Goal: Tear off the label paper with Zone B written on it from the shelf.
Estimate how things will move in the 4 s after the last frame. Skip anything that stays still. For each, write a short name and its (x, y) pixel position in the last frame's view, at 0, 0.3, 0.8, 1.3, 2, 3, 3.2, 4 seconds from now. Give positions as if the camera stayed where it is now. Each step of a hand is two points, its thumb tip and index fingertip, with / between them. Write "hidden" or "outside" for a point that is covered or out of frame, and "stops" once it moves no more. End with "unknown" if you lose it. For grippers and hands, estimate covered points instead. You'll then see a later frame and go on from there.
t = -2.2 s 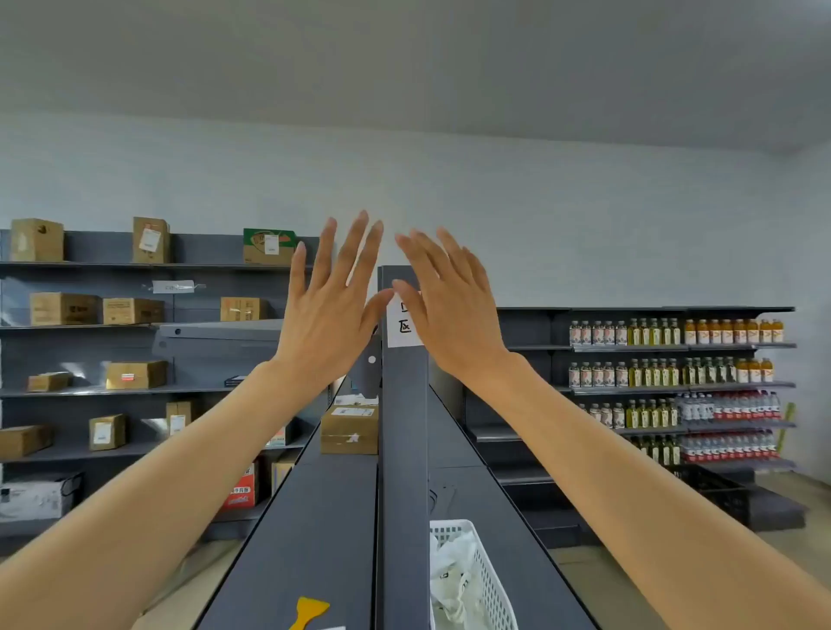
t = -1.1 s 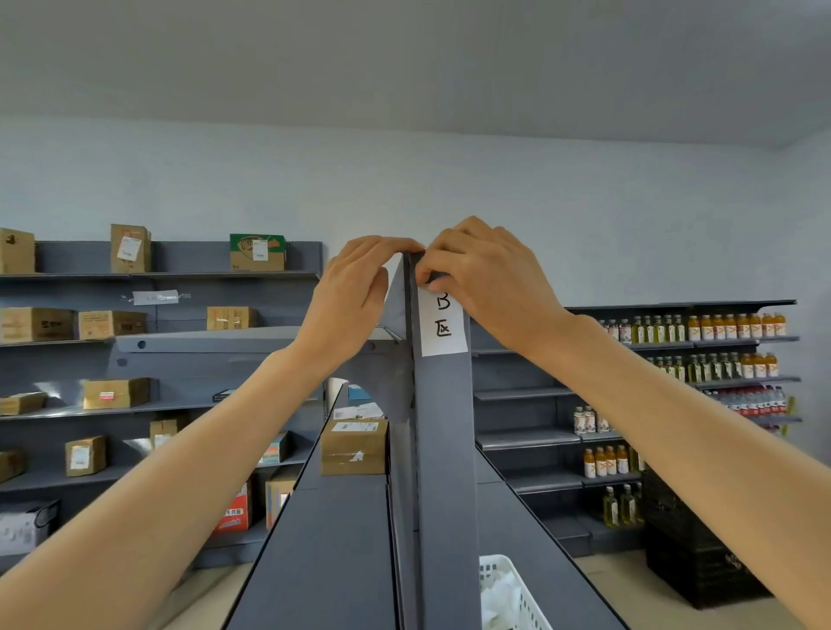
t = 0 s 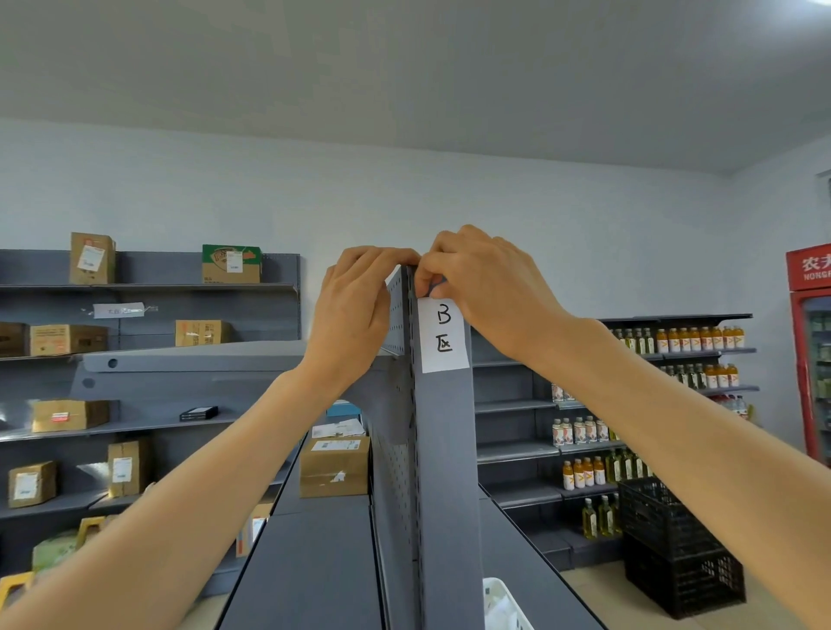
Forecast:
right hand: (438, 281)/(423, 285) (444, 293)/(426, 280) (435, 294)/(419, 287) (439, 295)/(428, 303) (432, 283)/(422, 290) (425, 293)/(426, 295) (422, 290)/(427, 294) (436, 294)/(432, 280)

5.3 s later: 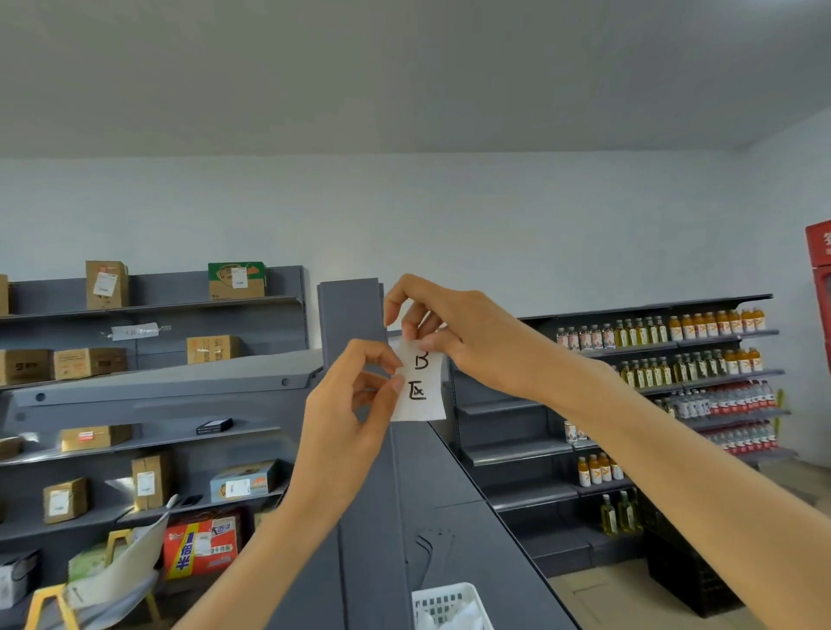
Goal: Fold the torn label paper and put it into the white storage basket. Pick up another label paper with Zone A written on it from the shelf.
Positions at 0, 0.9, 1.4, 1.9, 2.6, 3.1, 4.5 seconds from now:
white Zone B label: (417, 379) (492, 456) (495, 472) (493, 484) (482, 499) hidden hidden
left hand: (399, 380)/(400, 373) (483, 472)/(482, 438) (487, 477)/(494, 470) (487, 471)/(497, 478) (480, 484)/(486, 487) outside/(489, 586) outside
right hand: (427, 334)/(392, 325) (501, 473)/(508, 441) (499, 475)/(504, 465) (496, 475)/(500, 473) (484, 504)/(489, 484) outside/(489, 625) outside

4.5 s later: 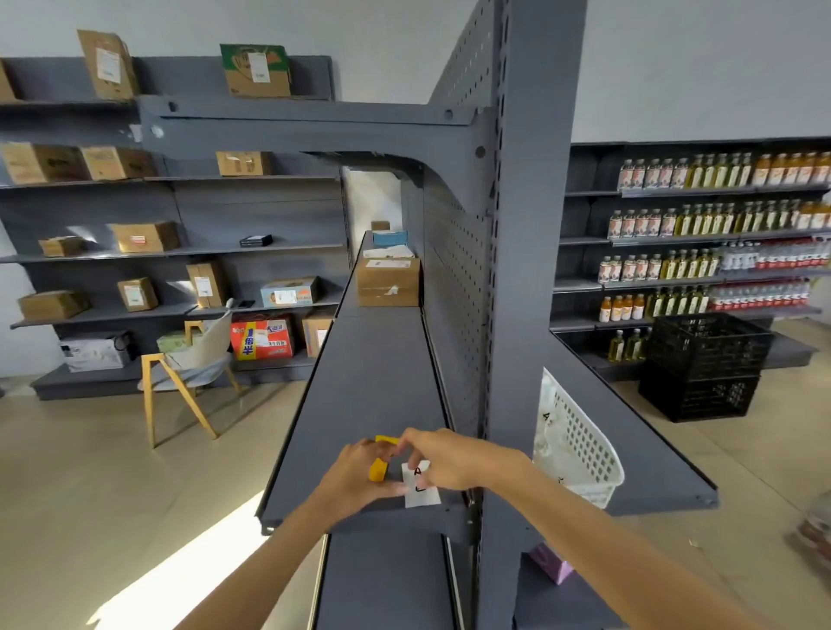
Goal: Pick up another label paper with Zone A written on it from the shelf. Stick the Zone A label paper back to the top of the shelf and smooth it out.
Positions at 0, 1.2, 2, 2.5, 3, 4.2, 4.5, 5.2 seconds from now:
white Zone A label: (419, 483) (408, 469) (480, 367) (507, 312) (523, 308) (570, 317) (565, 294) (620, 270)
translucent label backing paper: hidden hidden hidden hidden hidden hidden (576, 280) (569, 355)
left hand: (414, 489)/(402, 462) (408, 480)/(409, 431) (478, 355)/(493, 320) (541, 274)/(532, 283) (557, 270)/(547, 279) (585, 282)/(567, 292) (584, 253)/(574, 264) (587, 239)/(573, 245)
right hand: (421, 480)/(401, 451) (422, 481)/(419, 447) (499, 323)/(501, 329) (547, 274)/(541, 286) (561, 271)/(560, 280) (597, 282)/(598, 293) (574, 292)/(575, 298) (586, 346)/(583, 353)

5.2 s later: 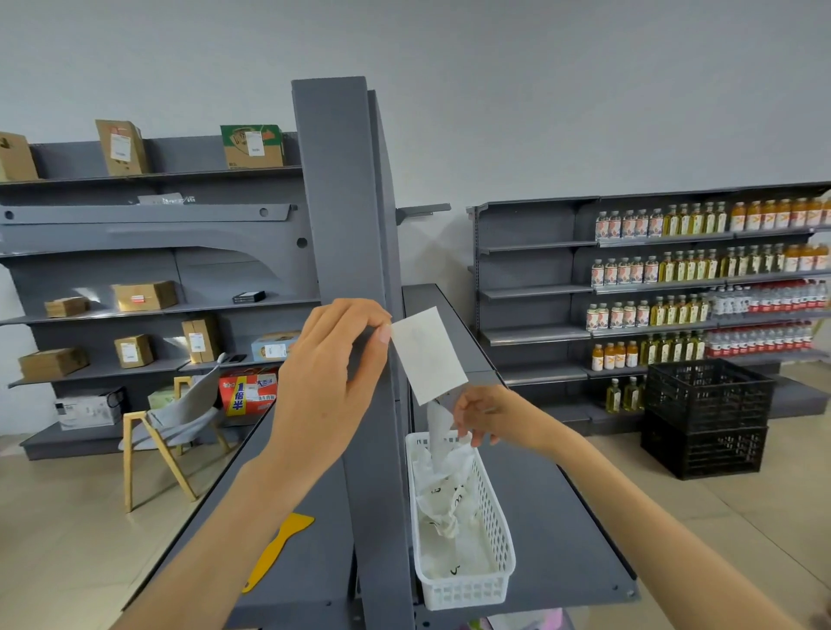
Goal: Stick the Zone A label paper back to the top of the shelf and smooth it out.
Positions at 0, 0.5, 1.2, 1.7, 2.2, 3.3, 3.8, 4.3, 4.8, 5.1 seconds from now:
white Zone A label: (428, 353) (432, 356) (412, 335) (380, 260) (332, 167) (330, 164) (332, 166) (329, 158) (335, 156) (333, 165)
translucent label backing paper: (439, 430) (440, 465) stops
left hand: (379, 326)/(386, 329) (385, 330)/(390, 333) (377, 314)/(384, 324) (331, 218)/(322, 203) (295, 114)/(290, 128) (304, 120)/(287, 125) (313, 101)/(282, 76) (339, 188)/(305, 74) (324, 144)/(305, 57) (306, 131)/(299, 61)
right hand: (468, 418)/(460, 426) (457, 431)/(463, 428) (385, 357)/(402, 291) (393, 236)/(402, 215) (358, 121)/(357, 133) (342, 122)/(359, 128) (331, 93)/(372, 90) (322, 202)/(365, 139) (326, 126)/(353, 53) (358, 130)/(373, 54)

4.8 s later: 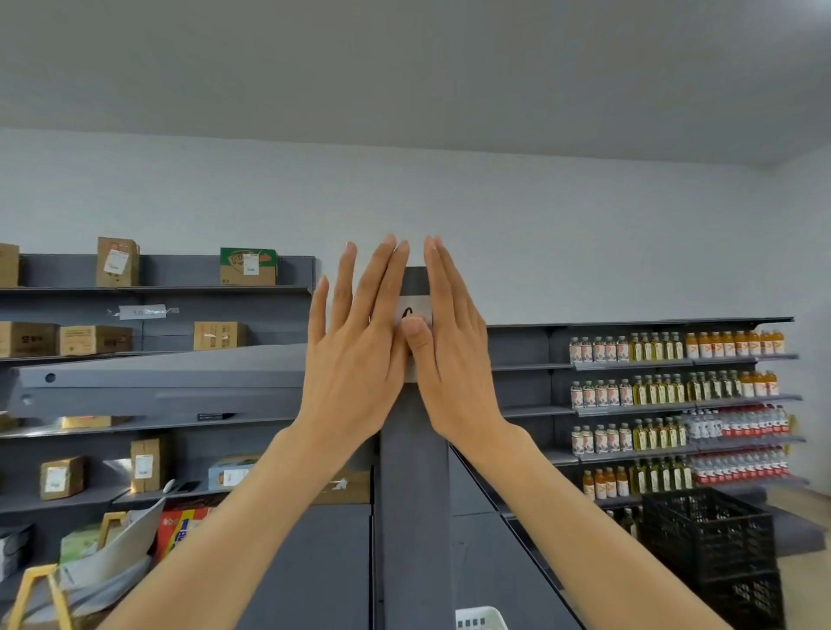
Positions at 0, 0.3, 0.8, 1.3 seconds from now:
left hand: (398, 319)/(392, 250) (386, 310)/(386, 254) (391, 358)/(374, 296) (393, 359)/(381, 299)
right hand: (411, 309)/(433, 249) (434, 310)/(452, 251) (412, 351)/(431, 287) (430, 359)/(427, 297)

